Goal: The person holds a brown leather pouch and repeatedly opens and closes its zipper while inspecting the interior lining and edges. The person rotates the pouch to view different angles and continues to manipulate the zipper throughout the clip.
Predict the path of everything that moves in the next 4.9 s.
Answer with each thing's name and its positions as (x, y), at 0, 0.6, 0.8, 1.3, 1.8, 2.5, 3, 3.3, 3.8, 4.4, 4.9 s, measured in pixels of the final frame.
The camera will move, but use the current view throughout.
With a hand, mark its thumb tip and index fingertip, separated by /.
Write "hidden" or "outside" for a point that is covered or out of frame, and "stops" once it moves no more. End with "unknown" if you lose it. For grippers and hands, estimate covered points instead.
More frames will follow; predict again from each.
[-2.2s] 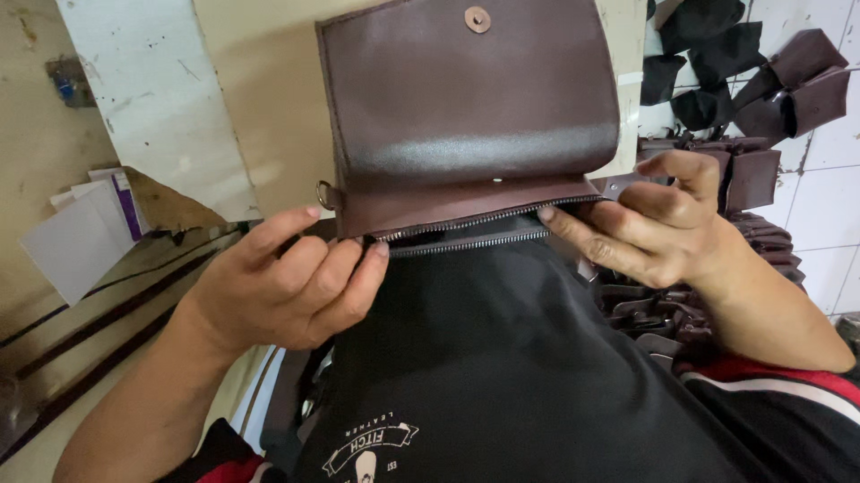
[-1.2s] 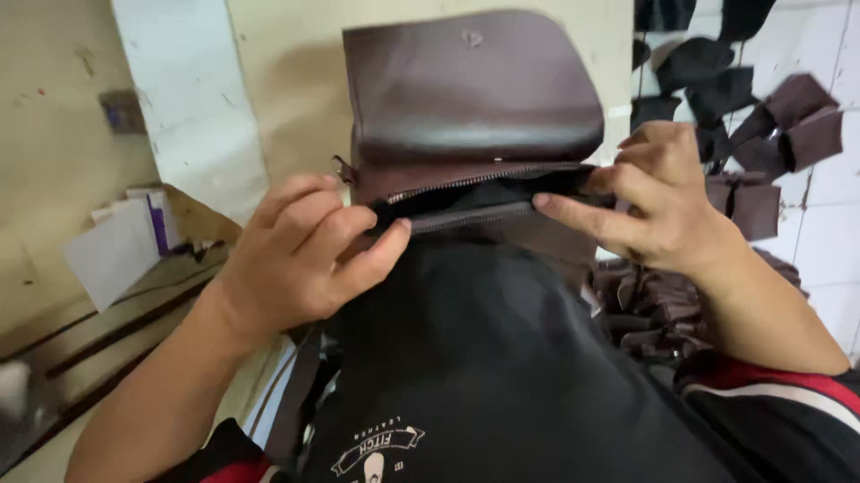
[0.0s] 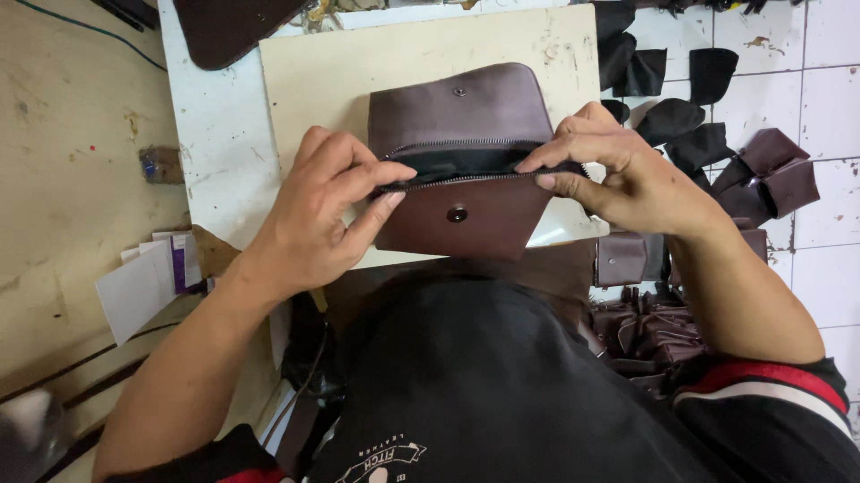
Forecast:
brown leather zippered pouch: (460, 164) (461, 171) (460, 182) (460, 183) (445, 180) (461, 183) (471, 184) (473, 170) (459, 167) (460, 178) (459, 191)
left hand: (398, 194)/(411, 176) (381, 211)/(429, 205) (418, 228)/(447, 232) (420, 219)/(446, 220) (431, 226)/(447, 223) (415, 228)/(443, 228) (424, 227)/(438, 236) (409, 198)/(425, 208) (400, 212)/(408, 202) (430, 211)/(434, 238) (472, 251)/(460, 260)
right hand: (543, 186)/(521, 171) (550, 202)/(535, 182) (556, 205)/(542, 195) (548, 209)/(537, 197) (530, 219)/(519, 201) (543, 222)/(525, 216) (539, 213)/(532, 212) (548, 209)/(527, 202) (533, 211)/(522, 197) (543, 209)/(533, 203) (552, 221)/(540, 217)

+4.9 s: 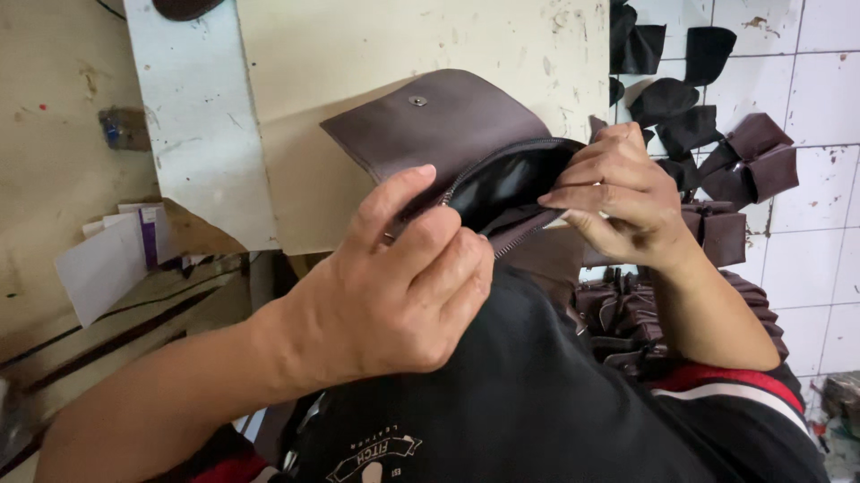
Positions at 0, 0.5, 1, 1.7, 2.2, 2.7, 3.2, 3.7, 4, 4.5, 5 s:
brown leather zippered pouch: (464, 172) (469, 174) (477, 174) (513, 172) (481, 164) (473, 176) (472, 177) (469, 171) (468, 170) (468, 170) (478, 162)
left hand: (481, 241)/(465, 250) (489, 249)/(469, 260) (493, 235)/(480, 251) (456, 219)/(453, 232) (399, 232)/(413, 245) (415, 254)/(426, 255) (397, 239)/(433, 244) (387, 248)/(397, 245) (374, 238)/(392, 248) (395, 211)/(405, 228) (397, 219)/(391, 217)
right hand: (561, 208)/(547, 202) (552, 224)/(539, 215) (543, 236)/(528, 226) (519, 222)/(533, 231) (497, 246)/(490, 226) (477, 263)/(469, 245) (482, 259)/(483, 246) (437, 246)/(430, 229) (430, 221)/(428, 212) (483, 250)/(471, 233) (487, 256)/(484, 226)

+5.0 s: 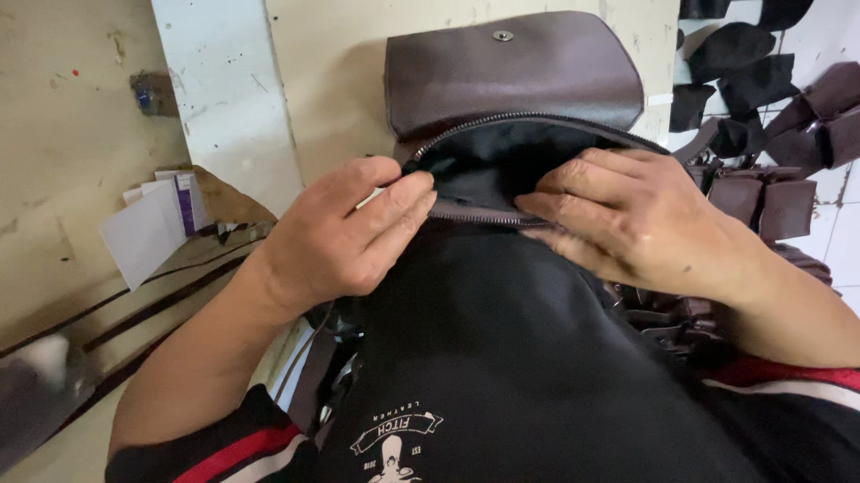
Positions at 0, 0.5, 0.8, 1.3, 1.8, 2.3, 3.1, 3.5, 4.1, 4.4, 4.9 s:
brown leather zippered pouch: (521, 127) (520, 136) (520, 135) (520, 136) (517, 137) (511, 137) (504, 147) (503, 144) (498, 138) (491, 110) (491, 76)
left hand: (429, 193)/(423, 191) (435, 208)/(420, 216) (428, 202)/(413, 221) (420, 198)/(410, 222) (421, 198)/(406, 217) (410, 209)/(397, 229) (399, 198)/(381, 225) (386, 199)/(381, 212) (399, 179)/(386, 186) (417, 181)/(394, 155) (464, 127)/(458, 106)
right hand: (527, 234)/(525, 201) (525, 211)/(513, 212) (519, 218)/(513, 214) (493, 210)/(508, 222) (472, 214)/(473, 216) (466, 211)/(468, 209) (490, 210)/(436, 201) (499, 203)/(424, 200) (504, 211)/(414, 193) (465, 199)/(416, 170) (473, 132)/(470, 122)

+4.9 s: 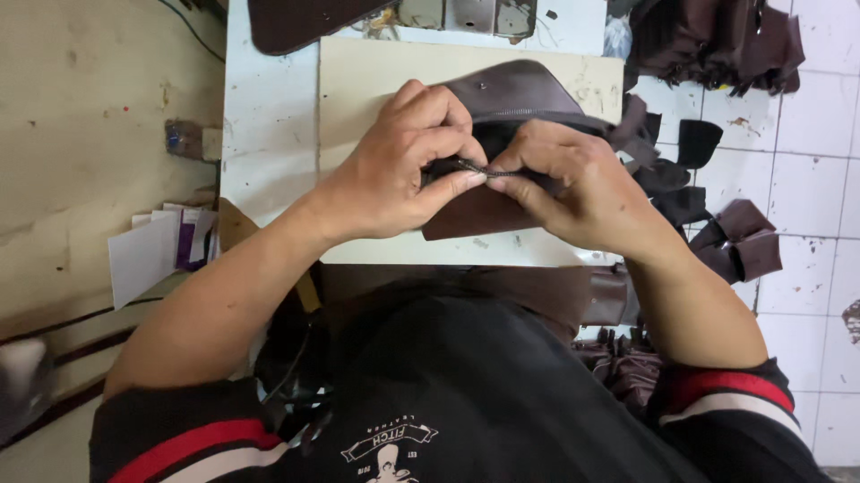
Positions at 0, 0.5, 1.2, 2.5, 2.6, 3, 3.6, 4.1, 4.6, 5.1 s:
brown leather zippered pouch: (508, 148) (502, 149) (508, 151) (491, 185) (489, 188) (487, 193) (484, 190) (475, 191) (474, 185) (479, 180)
left hand: (483, 180)/(481, 165) (454, 152)/(444, 153) (478, 157)/(488, 163) (477, 240)/(480, 240) (475, 240)/(477, 245) (485, 230)/(483, 238) (486, 227)/(480, 242) (484, 236)/(483, 227) (470, 215)/(482, 224) (469, 207)/(480, 225)
right hand: (492, 182)/(490, 176) (562, 178)/(571, 166) (586, 174)/(555, 169) (519, 232)/(516, 223) (518, 239)/(515, 230) (516, 250)/(512, 239) (509, 238)/(507, 238) (514, 235)/(506, 227) (545, 223)/(547, 218) (565, 216)/(571, 205)

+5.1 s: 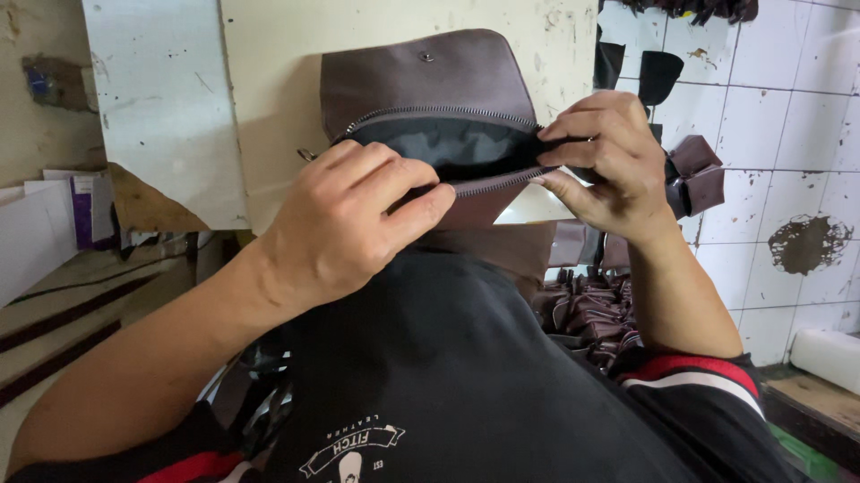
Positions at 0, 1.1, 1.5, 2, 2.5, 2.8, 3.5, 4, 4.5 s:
brown leather zippered pouch: (437, 134) (449, 146) (445, 154) (445, 153) (444, 150) (444, 150) (445, 150) (448, 143) (450, 140)
left hand: (426, 171)/(441, 193) (448, 202)/(450, 217) (446, 238)/(447, 239) (479, 239)/(500, 225) (488, 237)/(503, 219) (491, 233)/(502, 222) (509, 233)/(522, 223) (544, 212)/(545, 207) (545, 201)/(547, 194)
right hand: (540, 175)/(546, 160) (532, 172)/(538, 188) (541, 214)/(555, 199) (547, 216)/(550, 213) (548, 204)/(561, 186) (550, 205)/(559, 181) (574, 187)/(588, 164) (562, 192)/(572, 190) (568, 197)/(566, 186)

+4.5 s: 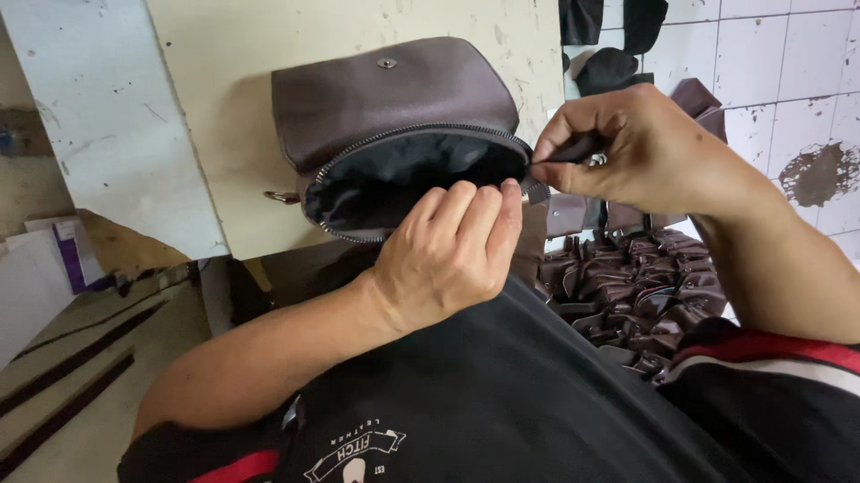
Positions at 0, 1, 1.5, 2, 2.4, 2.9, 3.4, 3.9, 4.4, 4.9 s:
left hand: (508, 193)/(510, 186) (513, 190)/(523, 181) (510, 192)/(515, 187) (512, 196)/(510, 193) (515, 197)/(512, 198) (521, 207)/(510, 207) (509, 203)/(500, 209) (515, 210)/(498, 207) (486, 195)/(487, 206) (471, 198)/(482, 209)
right hand: (537, 181)/(534, 171) (566, 187)/(545, 176) (595, 147)/(578, 125) (553, 194)/(546, 169) (536, 183)/(511, 140) (526, 183)/(509, 148) (530, 211)/(531, 191) (525, 201)/(522, 163) (530, 180)/(519, 184) (518, 199)/(516, 186)

